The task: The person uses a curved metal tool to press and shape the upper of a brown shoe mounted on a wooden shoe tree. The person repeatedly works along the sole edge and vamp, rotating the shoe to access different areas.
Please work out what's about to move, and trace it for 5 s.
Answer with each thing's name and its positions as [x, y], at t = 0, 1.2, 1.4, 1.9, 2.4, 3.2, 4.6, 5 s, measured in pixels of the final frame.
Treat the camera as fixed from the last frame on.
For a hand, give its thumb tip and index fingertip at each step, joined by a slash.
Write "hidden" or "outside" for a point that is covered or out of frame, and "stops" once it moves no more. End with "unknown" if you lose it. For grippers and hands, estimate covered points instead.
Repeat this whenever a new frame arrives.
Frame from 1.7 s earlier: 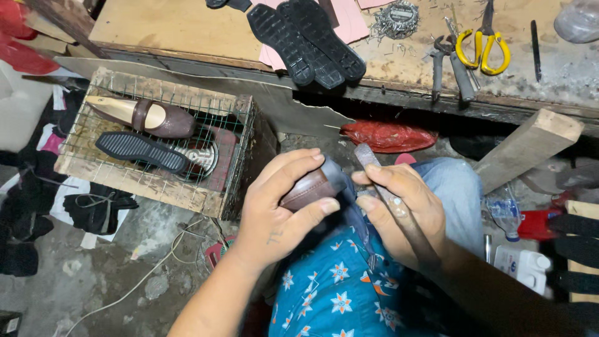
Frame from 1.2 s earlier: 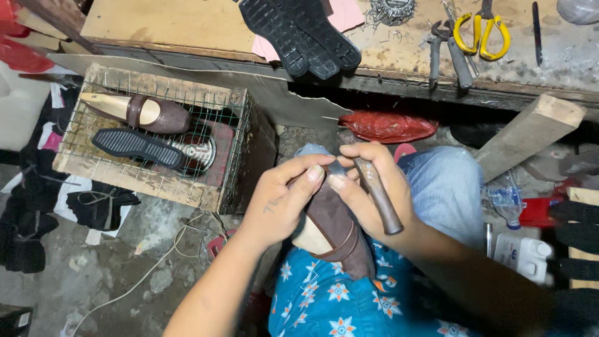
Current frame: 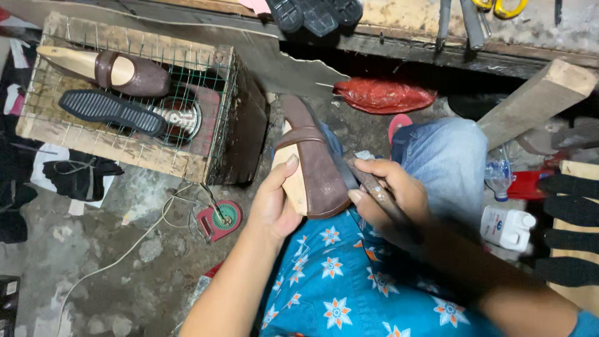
brown shoe on wooden last: [312, 161] [288, 138] [282, 138] [284, 138] [286, 138] [291, 136] [292, 158] [303, 153]
curved metal cobbler's hammer: [382, 198] [352, 173] [364, 199] [375, 214] [351, 177] [350, 156] [364, 191] [376, 193]
left hand: [293, 162]/[310, 145] [282, 145]/[270, 114] [276, 147]/[262, 117] [273, 144]/[266, 119] [280, 148]/[265, 118] [282, 147]/[275, 120] [275, 99]/[257, 93] [302, 92]/[272, 75]
right hand: [356, 192]/[358, 161] [333, 174]/[336, 156] [333, 189]/[335, 176] [347, 202]/[346, 193] [326, 171]/[332, 151] [327, 162]/[335, 134] [349, 198]/[344, 172] [352, 198]/[346, 180]

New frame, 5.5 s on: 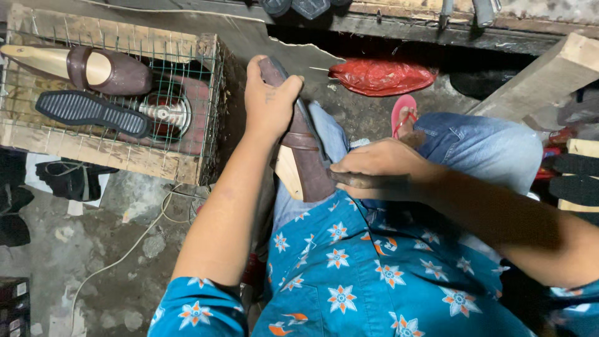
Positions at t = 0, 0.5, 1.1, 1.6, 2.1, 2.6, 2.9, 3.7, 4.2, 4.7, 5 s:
brown shoe on wooden last: [299, 140] [294, 132] [296, 140] [294, 145] [296, 148] [298, 147] [297, 148] [298, 149] [302, 154] [286, 156] [275, 158]
curved metal cobbler's hammer: [374, 182] [363, 196] [379, 185] [380, 203] [369, 156] [358, 158] [352, 179] [362, 187] [360, 162] [331, 153] [310, 145]
left hand: [300, 76]/[269, 53] [287, 68]/[262, 48] [286, 75]/[260, 59] [278, 82]/[247, 68] [286, 86]/[253, 67] [280, 86]/[253, 72] [281, 87]/[252, 75] [285, 85]/[254, 70] [286, 94]/[250, 78] [255, 101]/[229, 96] [240, 105]/[208, 104]
right hand: [345, 190]/[330, 173] [342, 191]/[330, 174] [349, 191]/[343, 175] [356, 200]/[351, 184] [337, 164]/[335, 155] [330, 158]/[331, 146] [332, 175]/[331, 155] [339, 182]/[335, 167] [334, 164]/[332, 148] [308, 157]/[303, 139] [289, 152]/[284, 138]

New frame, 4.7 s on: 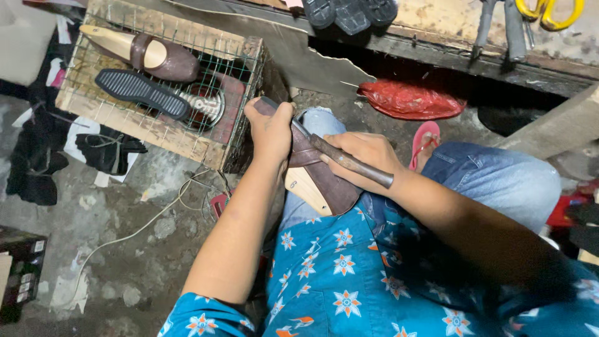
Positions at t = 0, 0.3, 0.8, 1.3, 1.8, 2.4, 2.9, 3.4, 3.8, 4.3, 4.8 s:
brown shoe on wooden last: [307, 161] [296, 161] [285, 170] [291, 171] [291, 175] [300, 173] [299, 171] [297, 171] [297, 170] [303, 171] [305, 171]
curved metal cobbler's hammer: [351, 162] [333, 152] [323, 159] [338, 162] [349, 155] [363, 169] [354, 184] [350, 183] [352, 181] [365, 166] [361, 185]
left hand: [287, 105]/[264, 98] [273, 107]/[244, 102] [258, 118]/[230, 114] [267, 116]/[231, 108] [268, 125]/[231, 112] [283, 119]/[248, 102] [283, 117]/[251, 102] [282, 117]/[254, 103] [284, 117]/[253, 103] [291, 115]/[257, 99] [302, 114]/[273, 91]
right hand: [329, 163]/[327, 145] [312, 155]/[309, 141] [299, 163]/[289, 147] [315, 170]/[304, 154] [321, 170]/[316, 161] [331, 175]/[329, 166] [325, 179]/[324, 168] [324, 181]/[320, 168] [322, 178]/[316, 165] [337, 174]/[330, 161] [342, 182]/[334, 168]

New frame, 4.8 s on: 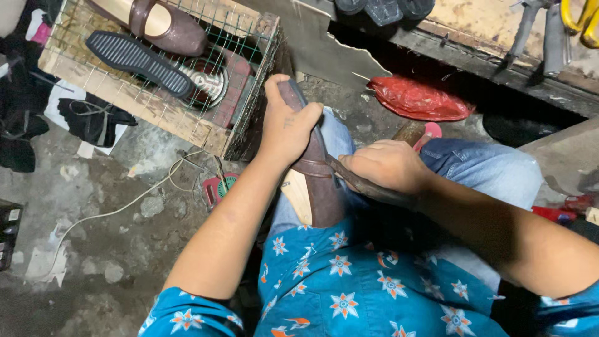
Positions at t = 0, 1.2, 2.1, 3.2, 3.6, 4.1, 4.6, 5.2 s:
brown shoe on wooden last: [313, 167] [318, 170] [322, 195] [324, 194] [324, 194] [329, 194] [331, 197] [329, 189]
curved metal cobbler's hammer: [371, 187] [387, 181] [383, 198] [378, 185] [395, 216] [425, 190] [413, 183] [394, 193]
left hand: [316, 106]/[286, 77] [316, 102]/[285, 88] [310, 115]/[302, 117] [313, 118]/[315, 128] [312, 117]/[315, 126] [322, 116]/[323, 125] [318, 119]/[321, 121] [320, 117]/[326, 122]
right hand: [351, 182]/[344, 167] [351, 183]/[359, 176] [354, 194]/[355, 190] [345, 177]/[350, 174] [371, 211]/[368, 202] [419, 193]/[422, 185] [379, 202]/[378, 192] [357, 199]/[365, 198]

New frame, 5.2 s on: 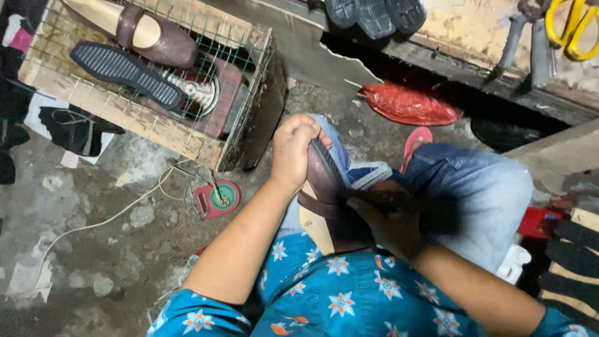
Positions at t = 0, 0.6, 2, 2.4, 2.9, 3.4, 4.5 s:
brown shoe on wooden last: [325, 198] [332, 197] [338, 200] [314, 205] [316, 209] [320, 213] [319, 222]
curved metal cobbler's hammer: [388, 201] [396, 148] [390, 112] [394, 162] [360, 192] [362, 203] [372, 197]
left hand: [314, 127]/[320, 132] [329, 116]/[327, 133] [324, 111]/[332, 134] [290, 115]/[299, 134] [290, 122]/[299, 139] [297, 126]/[305, 142] [290, 139]/[301, 156]
right hand: [353, 207]/[360, 207] [352, 168]/[365, 165] [360, 138]/[358, 121] [372, 181]/[376, 159] [340, 189]/[330, 164] [345, 198]/[335, 173] [348, 207]/[348, 184]

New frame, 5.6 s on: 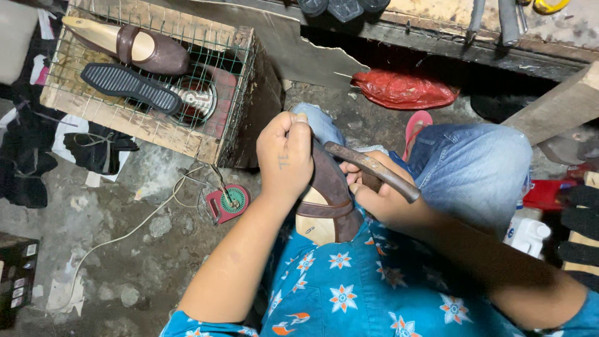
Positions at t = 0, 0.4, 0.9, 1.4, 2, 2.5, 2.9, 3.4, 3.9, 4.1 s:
brown shoe on wooden last: [325, 200] [323, 199] [321, 198] [322, 198] [318, 196] [316, 196] [316, 196] [314, 195] [311, 194] [307, 191]
curved metal cobbler's hammer: [373, 168] [370, 169] [367, 169] [365, 157] [357, 165] [358, 163] [355, 162] [356, 166] [350, 161] [350, 173]
left hand: [303, 117]/[303, 136] [297, 118]/[302, 134] [295, 118]/[301, 135] [294, 118]/[301, 134] [286, 117]/[297, 132] [283, 117]/[294, 133] [281, 118]/[293, 134] [278, 118]/[289, 133] [271, 118]/[282, 132] [266, 117]/[276, 129]
right hand: [354, 188]/[345, 169] [354, 190]/[341, 170] [349, 185]/[339, 168] [345, 176]/[345, 163] [334, 183]/[333, 167] [340, 185]/[337, 169] [336, 182]/[337, 171] [339, 186]/[335, 169] [335, 183]/[330, 173] [334, 182]/[336, 174]

